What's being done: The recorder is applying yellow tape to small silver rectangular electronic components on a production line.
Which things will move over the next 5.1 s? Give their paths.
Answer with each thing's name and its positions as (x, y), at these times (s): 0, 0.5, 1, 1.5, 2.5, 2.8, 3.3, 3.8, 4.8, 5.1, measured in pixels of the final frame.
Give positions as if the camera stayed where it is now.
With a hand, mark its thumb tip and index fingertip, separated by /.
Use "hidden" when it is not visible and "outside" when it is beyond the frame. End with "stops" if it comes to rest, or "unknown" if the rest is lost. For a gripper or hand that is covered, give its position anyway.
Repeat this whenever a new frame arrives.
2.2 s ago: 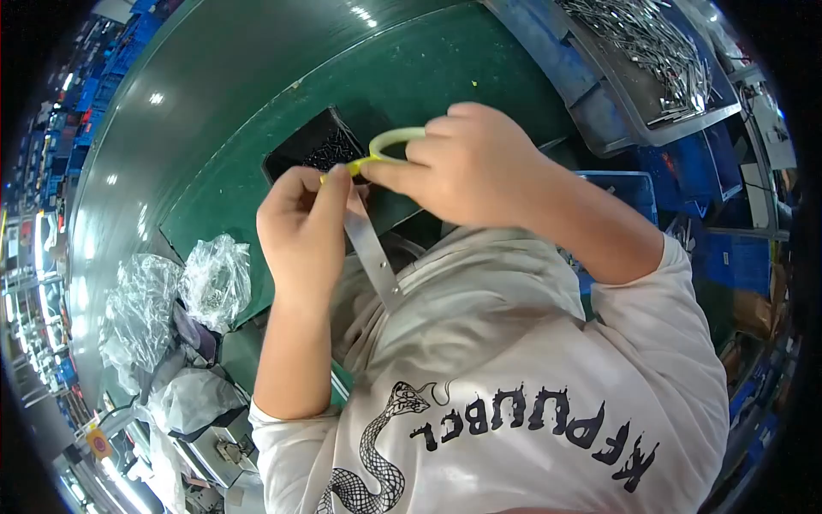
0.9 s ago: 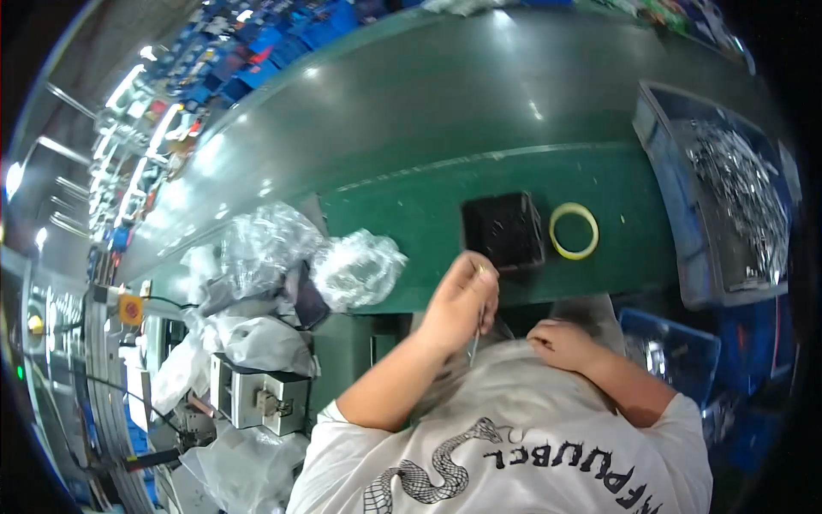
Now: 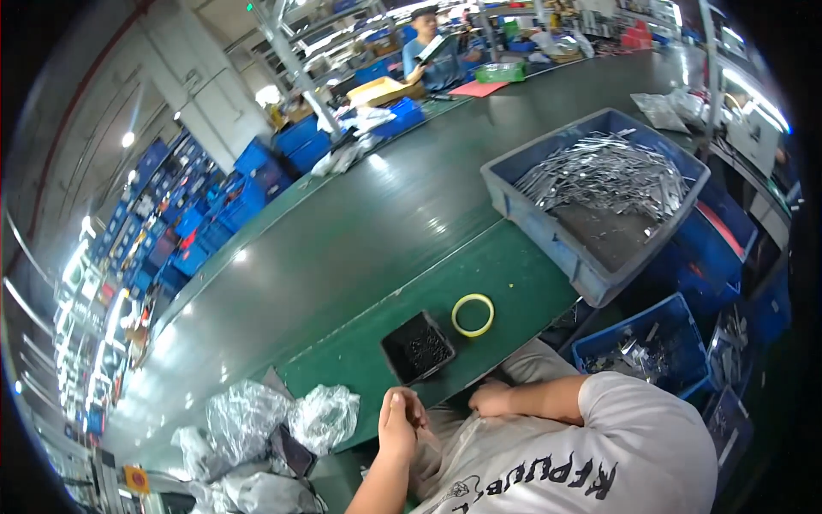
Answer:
yellow tape roll: (473, 315) (473, 315) (473, 315) (473, 315) (473, 315) (473, 315) (473, 315) (473, 315) (473, 315) (490, 314)
silver metal strip: (424, 433) (425, 434) (425, 427) (445, 398) hidden hidden hidden hidden hidden hidden
left hand: (395, 392)/(411, 395) (392, 391)/(412, 395) (392, 379)/(410, 384) (418, 358)/(436, 367) (461, 412)/(465, 401) (457, 412)/(460, 409) (422, 447)/(422, 449) (464, 430)/(462, 426) (427, 412)/(435, 417) (437, 414)/(437, 419)
right hand: (481, 415)/(478, 411) (471, 427)/(468, 425) (467, 432)/(464, 433) (478, 400)/(468, 393) (655, 341)/(657, 333) (595, 210)/(593, 203) (555, 165)/(556, 163) (534, 116)/(539, 113) (470, 321)/(469, 311) (507, 333)/(502, 325)

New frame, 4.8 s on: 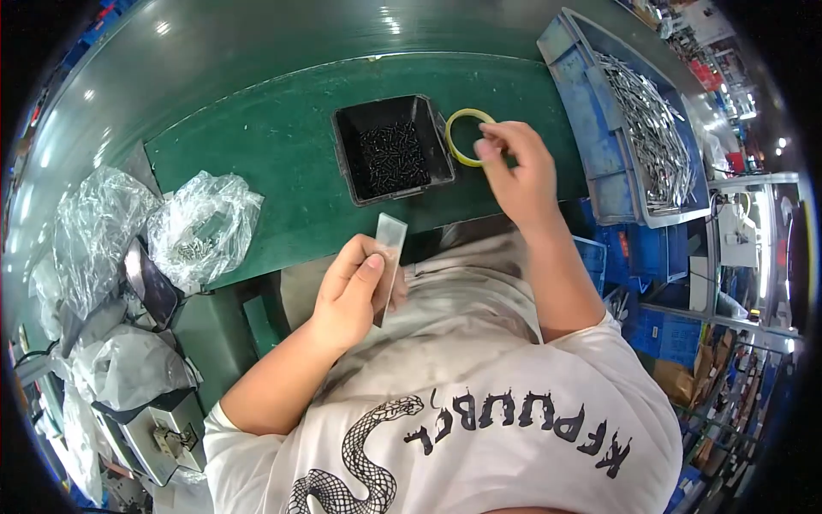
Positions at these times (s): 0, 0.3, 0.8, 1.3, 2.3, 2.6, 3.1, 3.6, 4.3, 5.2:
yellow tape roll: (471, 137) (489, 148) (511, 160) (445, 250) (434, 248) (430, 247) (433, 247) (434, 242) (430, 248) (433, 259)
silver metal strip: (387, 266) (382, 257) (374, 262) (370, 295) (382, 293) (367, 280) (381, 281) (368, 282) stops
left hand: (376, 253)/(386, 264) (389, 260)/(384, 267) (403, 276)/(395, 275) (411, 298)/(403, 285) (410, 291)/(402, 280) (399, 285)/(388, 274) (400, 280)/(388, 278) (398, 280)/(389, 270) (395, 278)/(393, 269) (395, 273)/(395, 268)
right hand: (480, 146)/(484, 132) (497, 182)/(497, 170) (497, 177)/(499, 170) (451, 294)/(456, 289) (443, 293)/(441, 285) (441, 292)/(437, 283) (439, 292)/(434, 284) (441, 287)/(436, 278) (436, 294)/(427, 283) (430, 305)/(424, 293)

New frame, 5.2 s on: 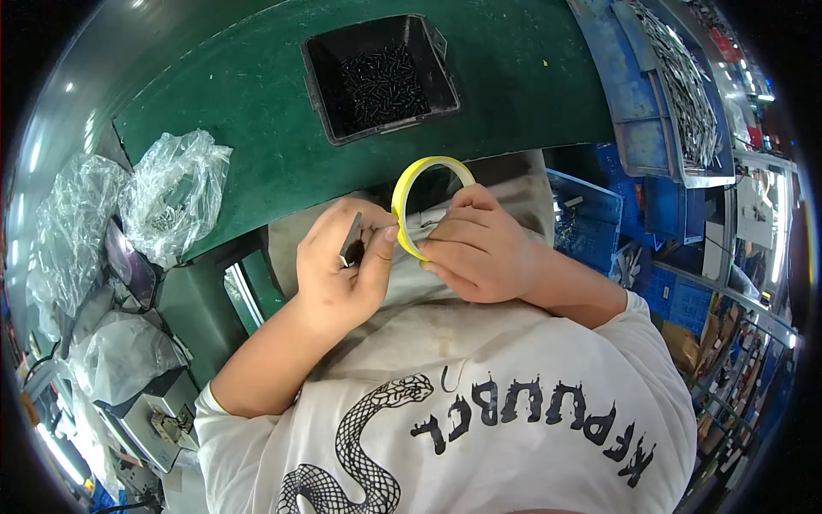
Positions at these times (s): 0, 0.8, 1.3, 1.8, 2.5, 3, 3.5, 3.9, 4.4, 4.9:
yellow tape roll: (434, 208) (435, 196) (434, 201) (429, 197) (438, 195) (432, 197) (434, 187) (435, 193) (438, 194) (434, 205)
silver metal strip: (352, 239) (350, 242) (383, 237) (396, 259) (370, 244) (393, 243) (394, 243) (356, 234) (378, 230) (388, 236)
left hand: (387, 227)/(387, 221) (384, 226)/(379, 213) (393, 240)/(377, 220) (387, 255)/(379, 229) (381, 228)/(383, 212) (382, 237)/(380, 218) (399, 244)/(387, 229) (385, 226)/(380, 211) (389, 229)/(381, 212) (392, 246)/(385, 219)
right hand: (432, 263)/(423, 250) (437, 252)/(428, 237) (440, 251)/(429, 240) (442, 252)/(431, 241) (446, 252)/(434, 238) (449, 249)/(436, 239) (445, 238)/(435, 227) (450, 248)/(439, 237) (451, 246)/(442, 236) (450, 254)/(441, 244)

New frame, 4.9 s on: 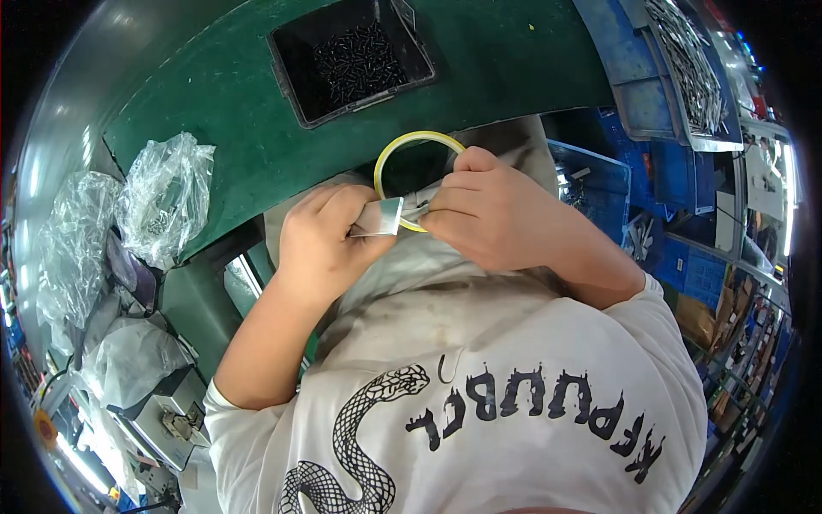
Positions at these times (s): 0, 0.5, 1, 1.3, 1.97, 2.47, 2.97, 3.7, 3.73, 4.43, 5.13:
yellow tape roll: (423, 181) (421, 177) (432, 175) (439, 175) (447, 200) (450, 200) (450, 199) (423, 167) (423, 166) (430, 170) (431, 164)
silver metal strip: (378, 217) (372, 219) (388, 229) (391, 228) (388, 200) (392, 204) (389, 209) (365, 185) (365, 185) (366, 197) (356, 179)
left hand: (383, 227)/(372, 201) (385, 225)/(372, 202) (393, 242)/(388, 217) (397, 242)/(388, 223) (382, 195)/(398, 220) (401, 209)/(400, 221) (405, 214)/(396, 219) (378, 191)/(383, 184) (377, 190)/(383, 184) (384, 198)/(378, 182) (360, 187)/(357, 168)
right hand: (444, 231)/(433, 221) (434, 231)/(426, 220) (422, 224)/(411, 206) (426, 222)/(413, 211) (426, 206)/(431, 198) (425, 204)/(432, 201) (423, 206)/(430, 198) (434, 201)/(405, 171) (434, 201)/(405, 171) (441, 194)/(414, 169) (438, 194)/(408, 164)

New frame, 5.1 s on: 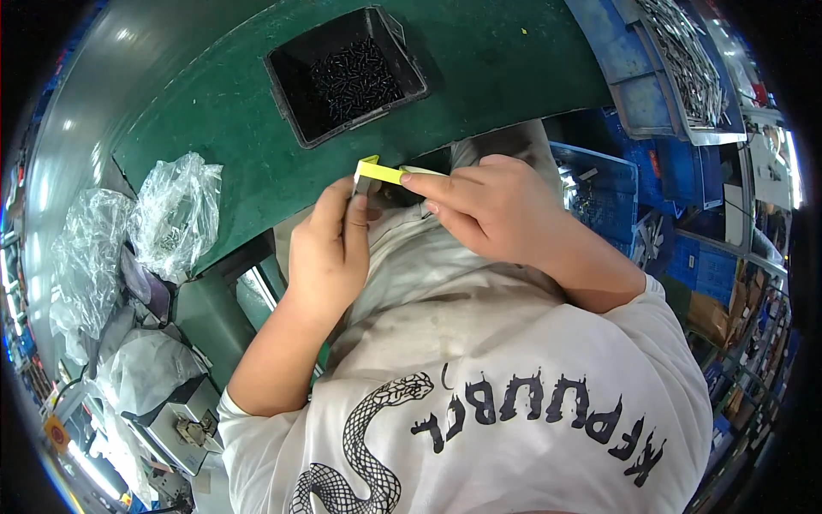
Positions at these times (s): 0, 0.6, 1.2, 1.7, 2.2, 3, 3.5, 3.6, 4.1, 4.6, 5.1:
yellow tape roll: (430, 176) (437, 173) (437, 172) (498, 114) (463, 38) (481, 68) stops
silver metal strip: (360, 193) (363, 205) (367, 227) (403, 207) (396, 132) (347, 191) (472, 177) (489, 189) hidden hidden hidden
left hand: (363, 201)/(360, 183) (352, 193)/(371, 189) (360, 192)/(378, 192) (395, 146)/(395, 163) (377, 43)/(376, 83) (288, 114)/(328, 154) (501, 172)/(509, 186) (517, 209)/(528, 178) (383, 237)/(383, 185) (398, 235)/(393, 217) (395, 231)/(391, 212)
right hand: (439, 205)/(407, 178) (448, 200)/(413, 173) (447, 200)/(413, 179) (488, 163)/(444, 138) (447, 67)/(413, 51) (486, 165)/(465, 129) (472, 255)/(460, 227) (480, 243)/(471, 225) (653, 194)/(659, 184) (670, 64)/(669, 61) (653, 56)/(654, 55)

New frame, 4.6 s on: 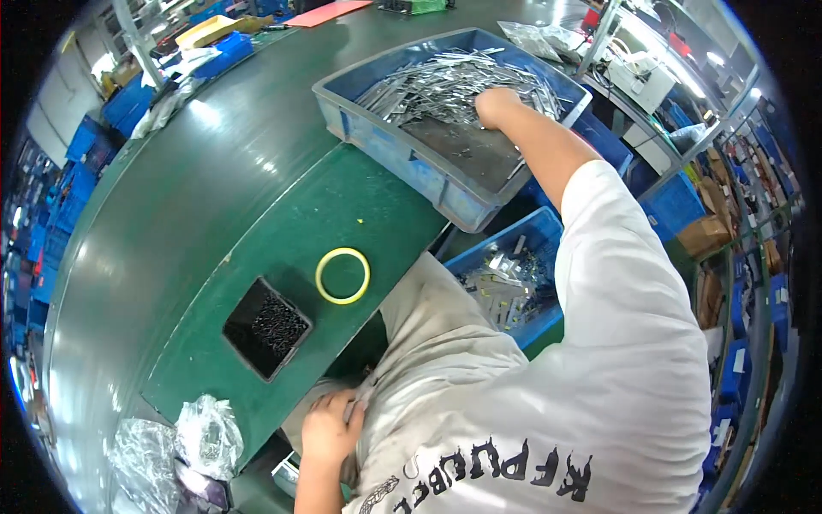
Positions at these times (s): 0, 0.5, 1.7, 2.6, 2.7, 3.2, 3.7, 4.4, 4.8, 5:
yellow tape roll: (343, 275) (343, 275) (344, 279) (344, 376) (344, 376) (348, 374) (350, 371) (354, 375) (347, 373) (347, 375)
silver metal strip: hidden hidden (336, 398) (325, 416) (327, 415) (333, 412) (329, 415) (339, 417) (326, 416) (330, 417)
left hand: (360, 406)/(351, 395) (356, 404)/(349, 392) (345, 396)/(352, 397) (353, 411)/(335, 406) (353, 411)/(333, 402) (355, 410)/(340, 401) (354, 413)/(339, 405) (355, 411)/(343, 403) (348, 408)/(335, 399) (345, 406)/(333, 397)
right hand: (486, 119)/(487, 115) (473, 126)/(473, 123) (353, 305)/(352, 294) (374, 402)/(364, 398) (373, 401)/(363, 398) (377, 401)/(364, 397) (378, 402)/(365, 396) (377, 405)/(370, 399) stops

